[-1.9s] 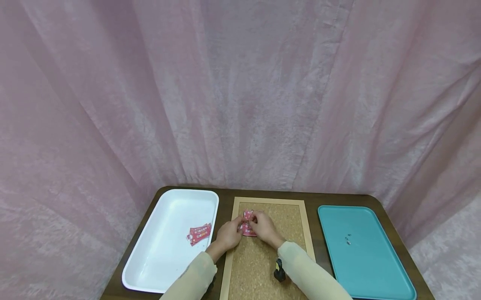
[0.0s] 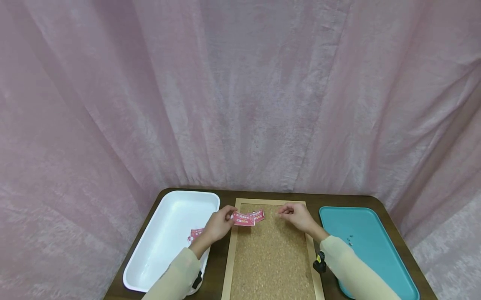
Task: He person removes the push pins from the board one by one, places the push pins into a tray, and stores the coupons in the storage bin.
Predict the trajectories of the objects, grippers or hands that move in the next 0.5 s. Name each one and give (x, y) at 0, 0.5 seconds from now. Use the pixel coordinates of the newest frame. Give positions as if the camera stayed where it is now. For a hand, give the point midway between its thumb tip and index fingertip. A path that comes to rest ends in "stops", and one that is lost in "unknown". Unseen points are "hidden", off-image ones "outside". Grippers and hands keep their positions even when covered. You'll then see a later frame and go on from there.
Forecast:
small metal push pin: (277, 214) (287, 216)

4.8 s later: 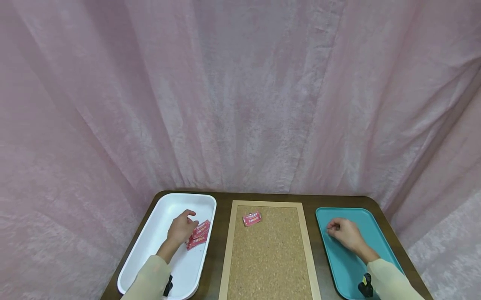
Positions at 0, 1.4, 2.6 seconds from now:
left hand: (194, 217) (217, 206) (230, 207)
right hand: (324, 229) (297, 217) (285, 213)

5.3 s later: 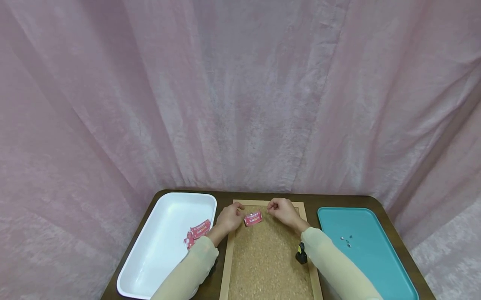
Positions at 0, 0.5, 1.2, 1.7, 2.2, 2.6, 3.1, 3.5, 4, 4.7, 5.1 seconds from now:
right hand: (265, 209) (260, 210) (256, 211) (254, 210) (253, 212) stops

